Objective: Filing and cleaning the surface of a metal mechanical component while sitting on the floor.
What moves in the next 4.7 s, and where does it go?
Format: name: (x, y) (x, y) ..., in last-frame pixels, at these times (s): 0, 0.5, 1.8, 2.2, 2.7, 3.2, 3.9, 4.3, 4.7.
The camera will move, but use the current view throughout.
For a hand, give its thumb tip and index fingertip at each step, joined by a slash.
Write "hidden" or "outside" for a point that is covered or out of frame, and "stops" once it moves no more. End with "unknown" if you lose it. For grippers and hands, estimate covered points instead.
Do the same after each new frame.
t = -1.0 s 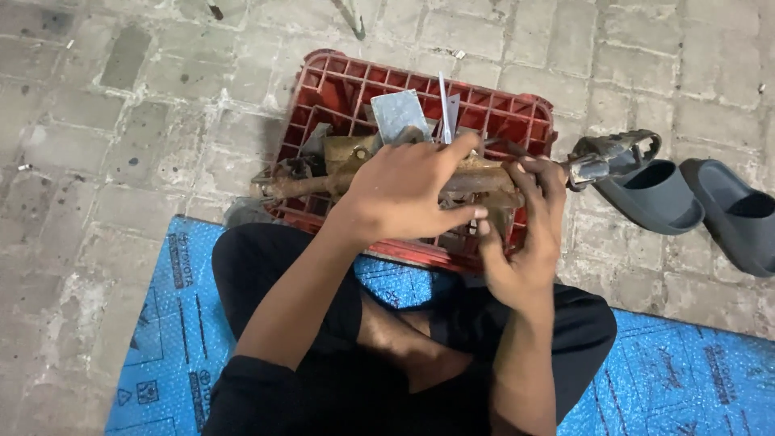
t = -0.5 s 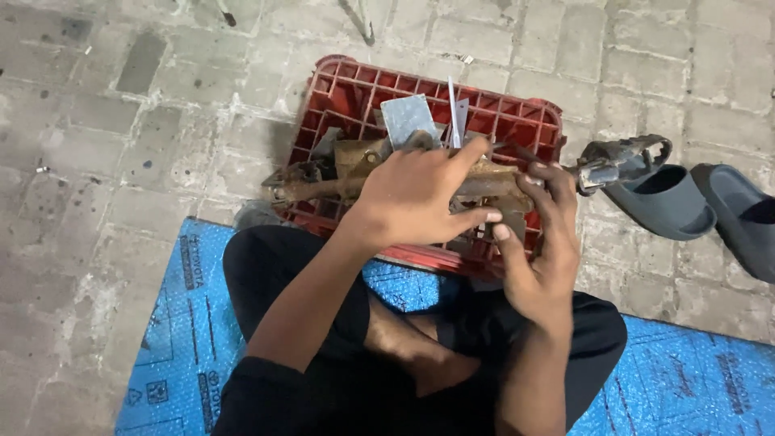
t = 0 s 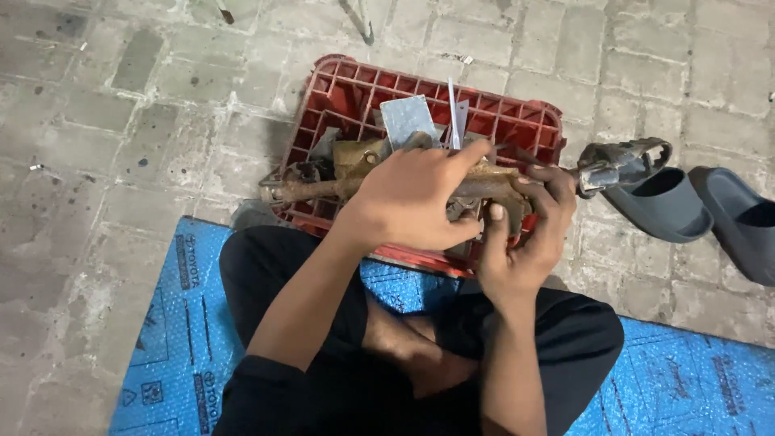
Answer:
right hand: (496, 204)/(515, 179) (487, 199)/(518, 177) (493, 198)/(517, 182) (468, 197)/(518, 181) (476, 207)/(519, 183) (481, 206)/(519, 187) (481, 200)/(516, 184) stops

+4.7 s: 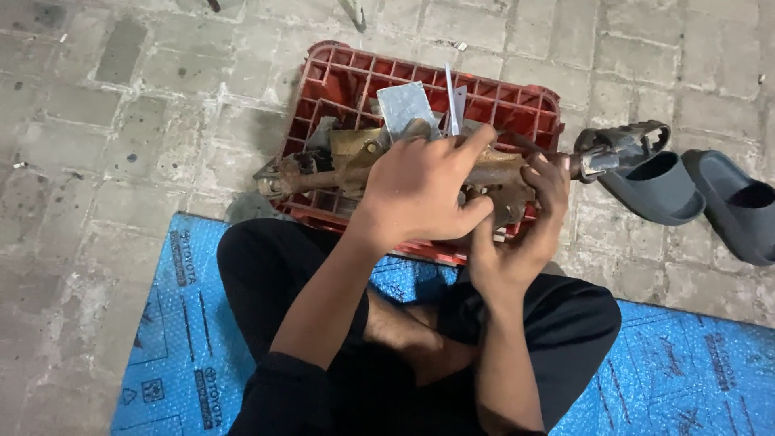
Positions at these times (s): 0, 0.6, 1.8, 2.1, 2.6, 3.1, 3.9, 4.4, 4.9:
rusty metal steering column assembly: (465, 170) (461, 172) (470, 170) (467, 169) (468, 177) (466, 178) (462, 177) (464, 183) (448, 187)
left hand: (476, 201)/(490, 126) (473, 200)/(484, 130) (474, 200)/(477, 142) (472, 195)/(474, 143) (479, 224)/(484, 133) (475, 186)/(488, 131) (464, 188)/(484, 137) (481, 194)/(474, 135) (495, 184)/(463, 123)
right hand: (492, 187)/(524, 172) (513, 187)/(523, 171) (501, 190)/(525, 170) (497, 212)/(530, 172) (506, 222)/(517, 227) (500, 227)/(512, 229) (495, 230)/(508, 219) (492, 224)/(506, 223) (490, 220)/(502, 232)

